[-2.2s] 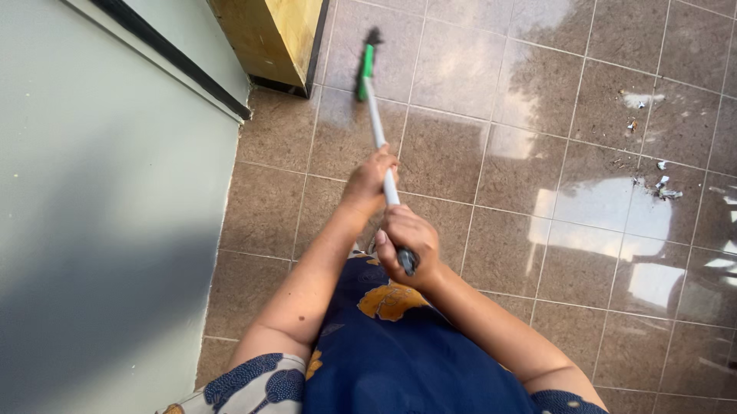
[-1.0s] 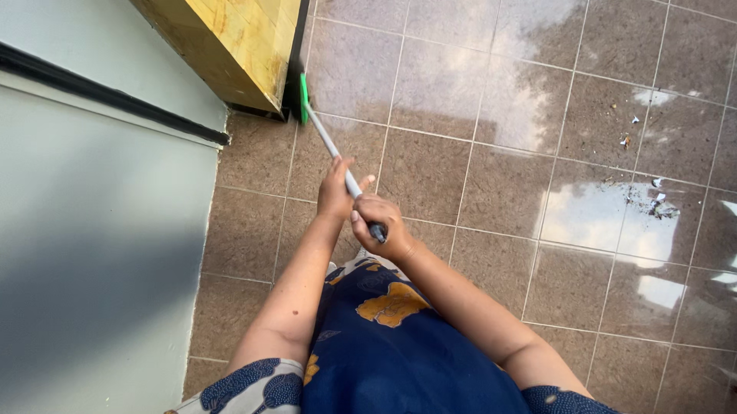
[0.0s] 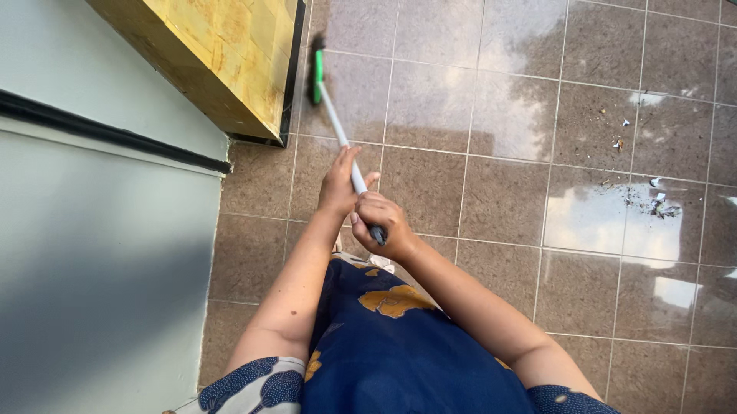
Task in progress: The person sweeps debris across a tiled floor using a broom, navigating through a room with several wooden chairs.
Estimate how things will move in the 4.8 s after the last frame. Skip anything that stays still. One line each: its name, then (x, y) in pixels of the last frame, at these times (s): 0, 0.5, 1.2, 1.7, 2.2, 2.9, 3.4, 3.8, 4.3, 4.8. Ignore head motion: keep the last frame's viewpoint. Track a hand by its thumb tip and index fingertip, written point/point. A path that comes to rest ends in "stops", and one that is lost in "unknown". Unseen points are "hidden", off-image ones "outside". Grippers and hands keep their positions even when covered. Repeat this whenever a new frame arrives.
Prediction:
green-headed broom with white handle: (334, 118) (377, 103) (300, 60) outside (306, 19) outside outside outside outside outside
left hand: (373, 175)/(356, 151) (384, 146)/(387, 144) (325, 103)/(328, 108) (328, 55)/(340, 53) (328, 60)/(333, 71) outside (409, 13)/(416, 13) outside outside outside
right hand: (355, 216)/(365, 224) (340, 140)/(350, 151) (281, 92)/(286, 100) (254, 59)/(265, 71) (286, 51)/(291, 60) outside outside outside outside outside

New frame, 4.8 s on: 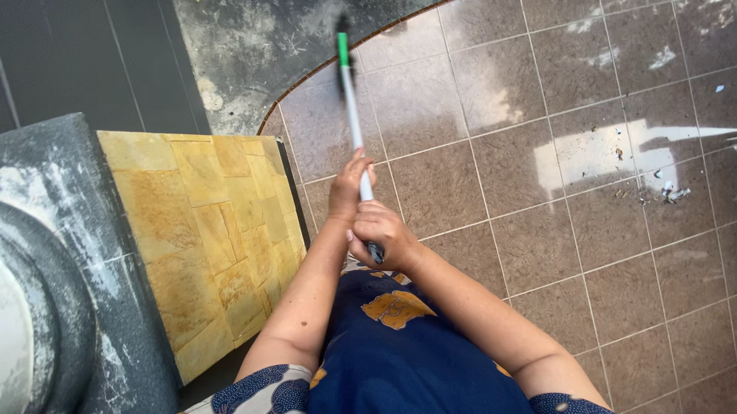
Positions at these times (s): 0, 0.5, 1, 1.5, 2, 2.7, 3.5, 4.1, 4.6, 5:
green-headed broom with white handle: (352, 113) (417, 129) (410, 149) (510, 225) (499, 296) (547, 296) (584, 310) (544, 320) (661, 323) (640, 383)
left hand: (373, 172)/(374, 163) (414, 164)/(417, 156) (419, 189)/(416, 182) (489, 243)/(489, 236) (497, 308)/(499, 300) (526, 313)/(517, 311) (559, 328)/(550, 320) (537, 326)/(523, 326) (609, 327)/(614, 324) (586, 388)/(585, 377)
right hand: (351, 232)/(363, 240) (393, 196)/(400, 203) (426, 241)/(435, 253) (478, 290)/(484, 298) (528, 386)/(531, 396) outside (549, 401)/(555, 409) (584, 398)/(586, 409) (688, 407)/(673, 413) (688, 403)/(667, 409)

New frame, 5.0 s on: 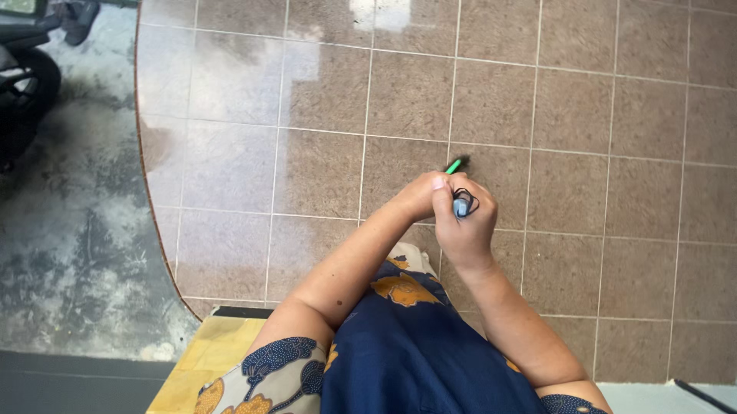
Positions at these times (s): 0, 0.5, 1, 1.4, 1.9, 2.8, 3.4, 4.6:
green-headed broom with white handle: (453, 173) (428, 130) (556, 205) (506, 144) (691, 241) (622, 103) (551, 80) outside
left hand: (465, 200)/(459, 192) (458, 175)/(454, 165) (551, 243)/(549, 236) (515, 198)/(517, 198) (677, 293)/(691, 283) (655, 191)/(661, 190) (557, 142)/(562, 141) (614, 71)/(619, 68)
right hand: (440, 182)/(445, 198) (488, 198)/(473, 208) (576, 230)/(567, 246) (570, 221)/(558, 228) outside outside (633, 118)/(614, 138) (716, 32)/(693, 50)

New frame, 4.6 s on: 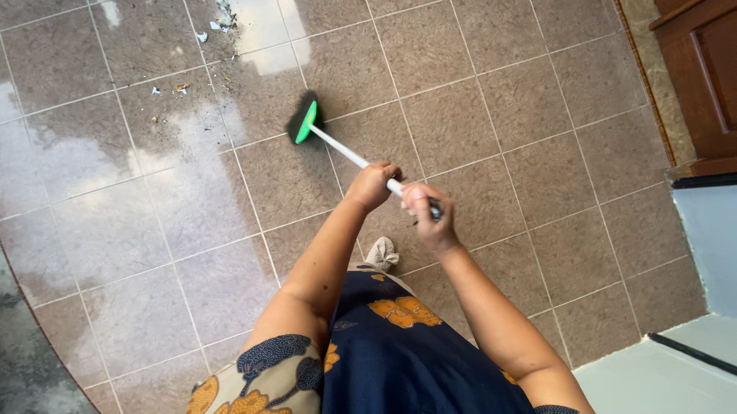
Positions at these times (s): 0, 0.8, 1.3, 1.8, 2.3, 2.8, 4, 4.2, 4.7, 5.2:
green-headed broom with white handle: (340, 147) (374, 167) (381, 86) (356, 82) (269, 19) (318, 27) outside outside outside outside
left hand: (396, 182)/(399, 177) (423, 187)/(427, 183) (473, 126)/(474, 121) (409, 123)/(416, 114) (368, 66)/(369, 61) (379, 70)/(382, 62) outside outside outside outside
right hand: (418, 189)/(411, 205) (458, 173)/(457, 198) (570, 103)/(540, 139) (417, 69)/(416, 99) (404, 9)/(396, 46) (367, 5)/(369, 40) outside outside outside outside

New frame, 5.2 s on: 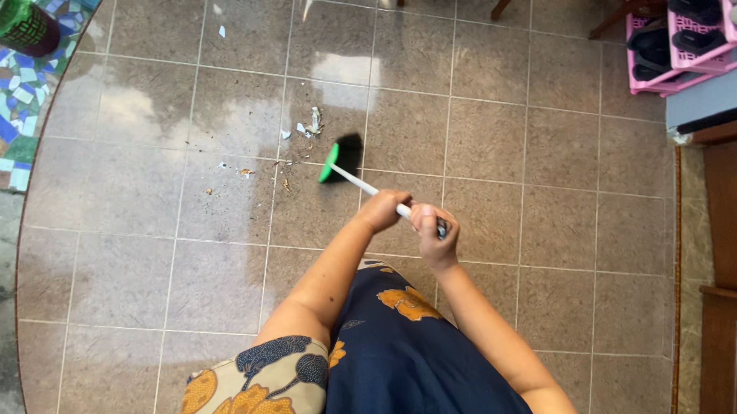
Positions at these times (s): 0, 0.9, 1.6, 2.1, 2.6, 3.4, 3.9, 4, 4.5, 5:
green-headed broom with white handle: (357, 182) (402, 154) (457, 46) (432, 87) (468, 16) (361, 1) outside outside outside outside
left hand: (405, 209)/(408, 207) (443, 194)/(448, 189) (536, 103)/(538, 99) (469, 124)/(470, 123) (525, 72)/(526, 68) (416, 52)/(411, 52) outside (484, 8)/(477, 7) outside outside
right hand: (428, 207)/(424, 229) (466, 182)/(457, 203) (639, 74)/(614, 112) (512, 94)/(507, 117) (612, 29)/(593, 67) outside/(450, 19) outside outside outside outside

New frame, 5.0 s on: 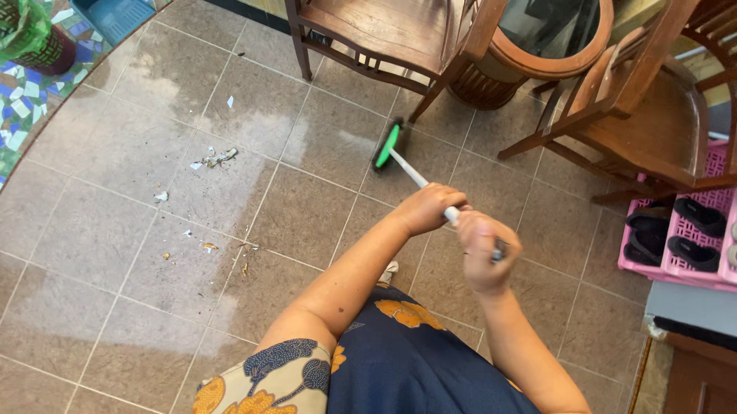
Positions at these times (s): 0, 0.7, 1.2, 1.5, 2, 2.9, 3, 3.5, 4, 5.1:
green-headed broom with white handle: (411, 173) (357, 148) (333, 210) (295, 197) (301, 259) (346, 224) (346, 220) (277, 278) (298, 400) (320, 354)
left hand: (459, 212)/(461, 209) (435, 172)/(429, 174) (393, 208)/(390, 207) (372, 196)/(364, 200) (353, 244)/(351, 241) (400, 230)/(400, 227) (406, 227)/(404, 223) (369, 259)/(366, 258) (350, 363)/(336, 353) (385, 307)/(351, 299)
right hand: (484, 223)/(473, 248) (493, 173)/(483, 201) (413, 194)/(412, 220) (391, 209)/(390, 233) (374, 313)/(354, 314) (403, 237)/(403, 235) (407, 234)/(405, 230) (386, 273)/(368, 259) (372, 349)/(349, 345) (395, 311)/(377, 305)

